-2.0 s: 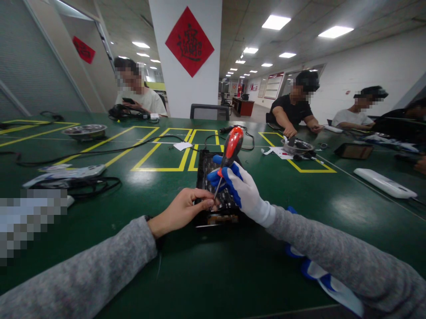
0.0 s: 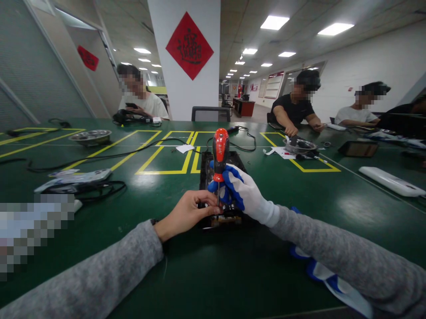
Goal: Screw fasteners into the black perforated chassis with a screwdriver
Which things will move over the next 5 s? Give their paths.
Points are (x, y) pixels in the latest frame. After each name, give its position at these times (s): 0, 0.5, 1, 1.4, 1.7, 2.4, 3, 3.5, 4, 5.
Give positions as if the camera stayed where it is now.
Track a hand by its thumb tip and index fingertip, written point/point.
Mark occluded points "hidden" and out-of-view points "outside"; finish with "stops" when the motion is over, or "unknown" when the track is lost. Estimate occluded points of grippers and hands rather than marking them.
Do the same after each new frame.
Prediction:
red and black screwdriver: (220, 165) (232, 165) (257, 150) (258, 174) (251, 173) (250, 169) (249, 166) stops
left hand: (221, 210)/(219, 211) (221, 206)/(224, 208) (208, 187)/(204, 193) (195, 177)/(201, 176) (196, 181)/(198, 183) (218, 181)/(217, 182) (222, 185)/(219, 197) (223, 186)/(223, 191) (221, 184)/(222, 191) (224, 190)/(221, 196)
right hand: (228, 172)/(216, 165) (228, 172)/(219, 165) (259, 138)/(243, 148) (250, 168)/(259, 172) (246, 164)/(250, 171) (226, 182)/(225, 180) (226, 189)/(225, 186) (225, 191)/(222, 182) (232, 179)/(228, 170) (232, 187)/(228, 187)

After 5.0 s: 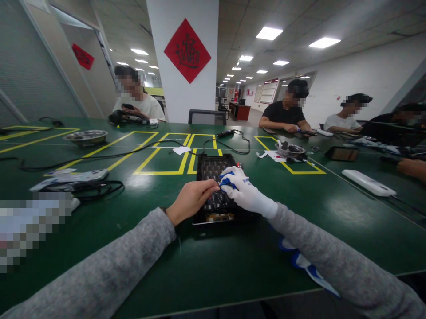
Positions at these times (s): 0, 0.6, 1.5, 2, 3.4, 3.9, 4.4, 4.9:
red and black screwdriver: (240, 167) (240, 167) (240, 167) (240, 167) (259, 165) (243, 162) (237, 159) (238, 159)
left hand: (218, 188)/(215, 194) (219, 195)/(226, 204) (220, 195)/(228, 208) (219, 195)/(229, 208) (221, 193)/(220, 208) (220, 188)/(215, 200) (228, 194)/(227, 199) (229, 201)/(227, 197)
right hand: (225, 186)/(221, 186) (228, 205)/(221, 203) (229, 208)/(224, 195) (226, 187)/(225, 188) (255, 160)/(251, 163) (244, 162)/(238, 159) (238, 165)/(229, 162) (235, 168)/(226, 163)

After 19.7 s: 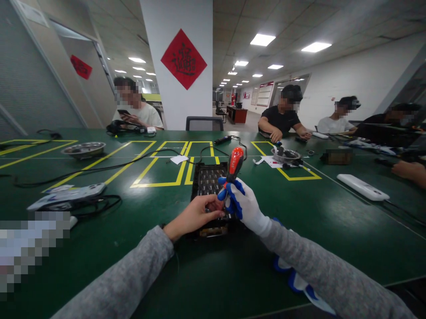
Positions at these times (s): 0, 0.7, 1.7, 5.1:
red and black screwdriver: (231, 176) (231, 177) (229, 178) (246, 188)
right hand: (230, 184)/(224, 184) (229, 185)/(222, 178) (229, 185)/(222, 181) (216, 211)/(220, 208)

